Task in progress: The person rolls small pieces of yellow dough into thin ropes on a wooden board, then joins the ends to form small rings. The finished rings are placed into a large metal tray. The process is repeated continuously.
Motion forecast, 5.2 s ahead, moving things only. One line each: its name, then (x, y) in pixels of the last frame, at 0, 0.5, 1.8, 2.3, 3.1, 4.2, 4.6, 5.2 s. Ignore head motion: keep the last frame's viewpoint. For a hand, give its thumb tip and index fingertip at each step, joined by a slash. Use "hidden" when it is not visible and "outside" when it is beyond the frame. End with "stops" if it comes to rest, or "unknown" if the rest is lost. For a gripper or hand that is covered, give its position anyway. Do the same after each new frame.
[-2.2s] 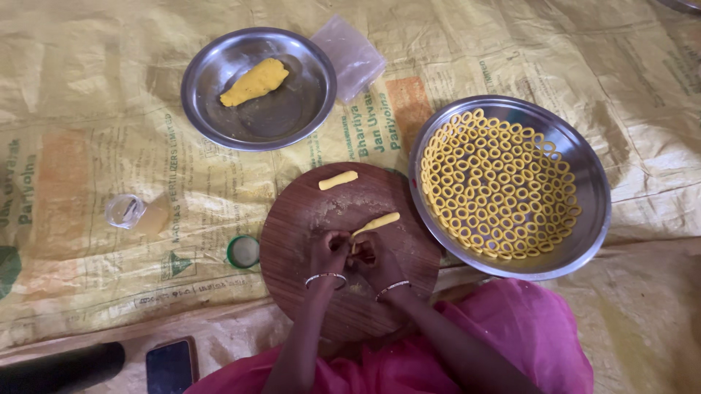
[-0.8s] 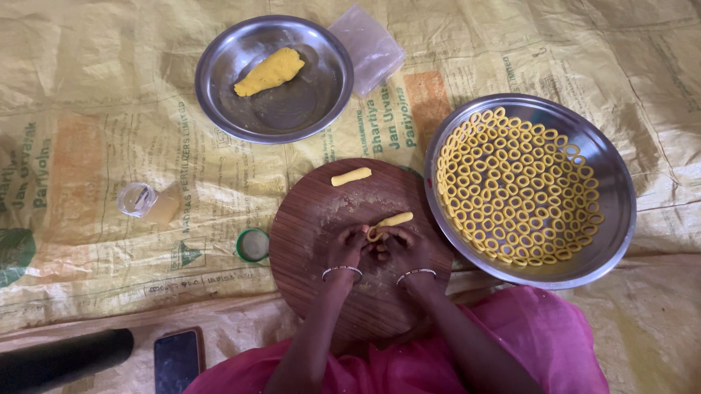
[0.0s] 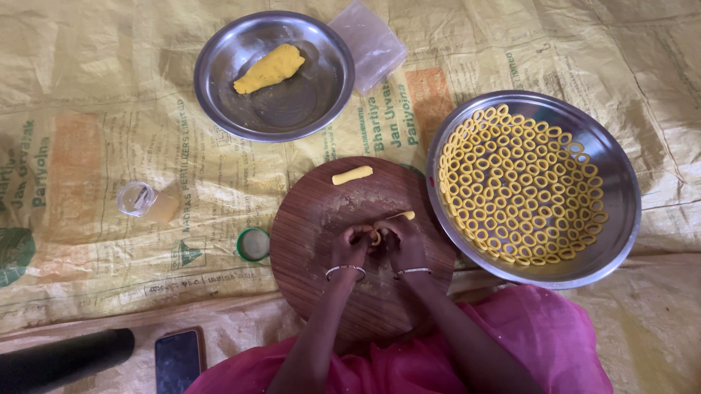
left hand: (375, 231)/(373, 227) (369, 235)/(364, 223) (367, 227)/(368, 219) (367, 225)/(369, 217) (361, 224)/(368, 219) (361, 222)/(360, 210) stops

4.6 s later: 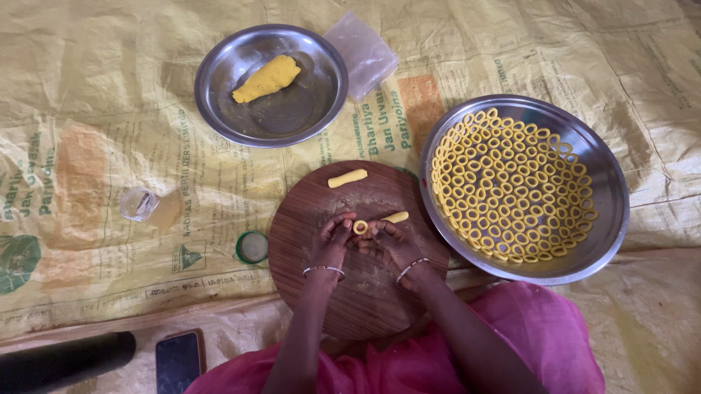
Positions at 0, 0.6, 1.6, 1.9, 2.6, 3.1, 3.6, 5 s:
small yellow dough ring: (360, 227) (360, 228) (360, 225) (362, 227) (362, 225) (361, 226) (423, 197) (440, 196)
right hand: (376, 229)/(367, 227) (376, 230)/(367, 227) (374, 230)/(365, 227) (375, 229)/(367, 228) (373, 230)/(368, 223) (372, 230)/(367, 225) (429, 201)/(433, 199) (441, 199)/(442, 198)

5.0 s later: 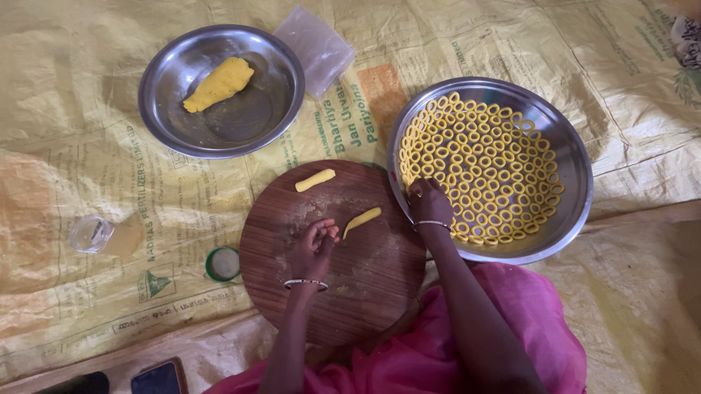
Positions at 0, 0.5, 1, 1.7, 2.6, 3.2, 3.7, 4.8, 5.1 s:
tapered yellow dough rope: (363, 218) (363, 218) (363, 218) (363, 218) (315, 264) (340, 233) (329, 257) (332, 256) (330, 241)
left hand: (332, 233)/(331, 221) (332, 233)/(332, 220) (331, 231)/(331, 221) (330, 230)/(330, 219) (301, 217)/(301, 207) (301, 213)/(302, 202) stops
right hand: (412, 192)/(414, 191) (410, 194)/(412, 189) (440, 241)/(442, 231) (408, 228)/(420, 219) (341, 275)/(332, 241) (327, 248)/(321, 223) (331, 278)/(327, 249) (334, 284)/(330, 245) (323, 250)/(325, 217)

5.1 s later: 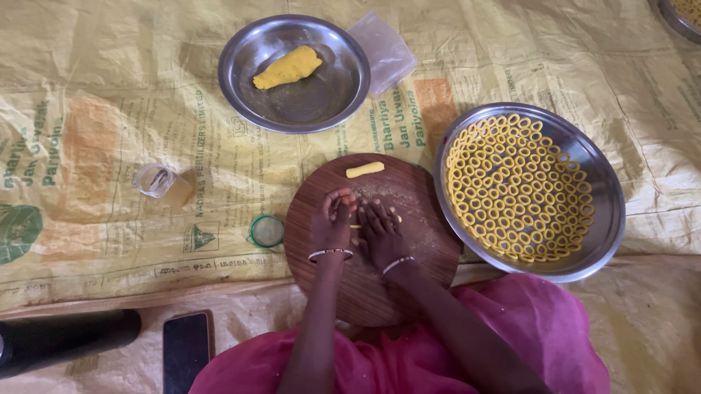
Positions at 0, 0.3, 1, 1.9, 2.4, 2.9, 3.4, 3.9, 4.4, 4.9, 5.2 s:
tapered yellow dough rope: (380, 222) (384, 236) (382, 230) (387, 233) (378, 228) (387, 235) (389, 236) (389, 233) (389, 231) stops
right hand: (356, 240)/(362, 209) (363, 276)/(366, 239) (363, 262)/(368, 229) (367, 266)/(372, 228) (384, 240)/(375, 209) (368, 272)/(378, 232) (372, 276)/(379, 238) (374, 273)/(381, 235) (371, 265)/(381, 226) (373, 257)/(381, 221) (372, 251)/(381, 215)

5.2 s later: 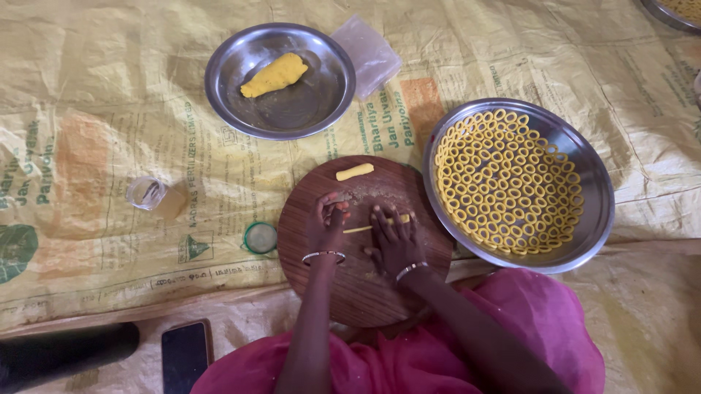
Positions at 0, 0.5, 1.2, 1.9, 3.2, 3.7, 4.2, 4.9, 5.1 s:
tapered yellow dough rope: (383, 223) (386, 225) (385, 221) (388, 220) (391, 221) (402, 218) (392, 221) (403, 215) (403, 215)
left hand: (339, 205)/(336, 195) (341, 211)/(340, 202) (351, 232)/(347, 226) (357, 226)/(360, 232) (368, 233)/(366, 232) (369, 237)/(364, 223) (355, 220)/(348, 215) (359, 223)/(361, 215) (361, 220)/(365, 216)
right hand: (367, 249)/(374, 213) (373, 251)/(379, 217) (389, 242)/(386, 228) (372, 243)/(374, 234) (381, 232)/(377, 225) (382, 236)/(375, 224) (376, 238)/(377, 224) (379, 225)/(376, 212) (372, 231)/(374, 223)

